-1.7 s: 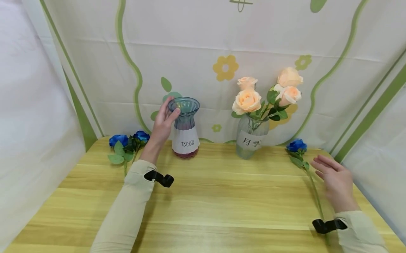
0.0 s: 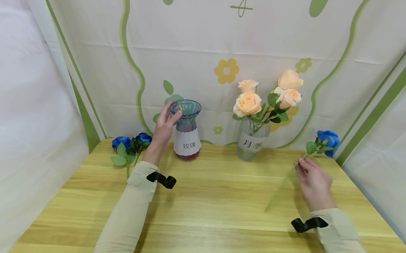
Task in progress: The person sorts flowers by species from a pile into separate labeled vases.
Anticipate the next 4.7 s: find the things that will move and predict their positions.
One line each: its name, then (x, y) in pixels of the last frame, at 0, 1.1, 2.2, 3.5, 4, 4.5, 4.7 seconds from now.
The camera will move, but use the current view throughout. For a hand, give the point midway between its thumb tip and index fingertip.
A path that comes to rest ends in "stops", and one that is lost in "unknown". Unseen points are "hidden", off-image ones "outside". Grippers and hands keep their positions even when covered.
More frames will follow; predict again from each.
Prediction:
blue rose: (316, 150) (309, 156) (298, 152) (265, 121) (265, 112) (251, 111) (243, 105)
right hand: (303, 159) (284, 142) (268, 129) (235, 105) (234, 101) (219, 99) (214, 98)

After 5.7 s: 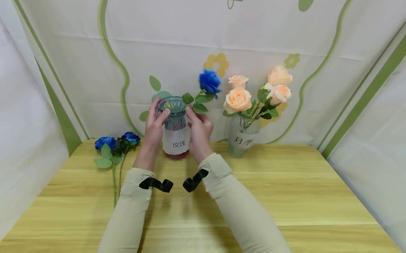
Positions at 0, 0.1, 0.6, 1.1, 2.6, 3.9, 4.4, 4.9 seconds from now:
blue rose: (110, 155) (110, 155) (110, 155) (110, 155) (113, 155) (85, 118) (76, 107) (77, 96)

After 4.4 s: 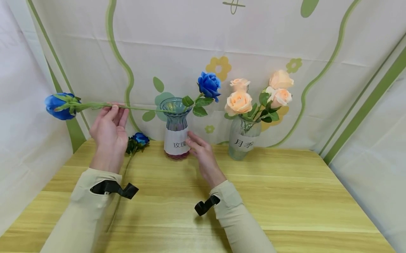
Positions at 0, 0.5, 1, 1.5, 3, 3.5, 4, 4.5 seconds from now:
blue rose: (81, 106) (82, 95) (89, 86) (118, 75) (148, 90) stops
left hand: (111, 103) (121, 95) (131, 90) (150, 92) (140, 140) (120, 165) (124, 169) (124, 170)

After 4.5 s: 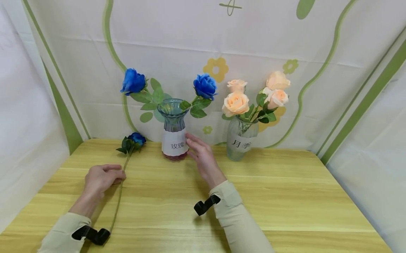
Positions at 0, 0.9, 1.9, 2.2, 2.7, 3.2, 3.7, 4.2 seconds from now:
two-tone blue rose: (131, 148) (96, 121) (64, 107) (58, 98) (74, 88) (100, 86) (129, 86) (133, 87)
left hand: (121, 171) (121, 139) (104, 102) (106, 96) (123, 93) (141, 97) (155, 105) (154, 102)

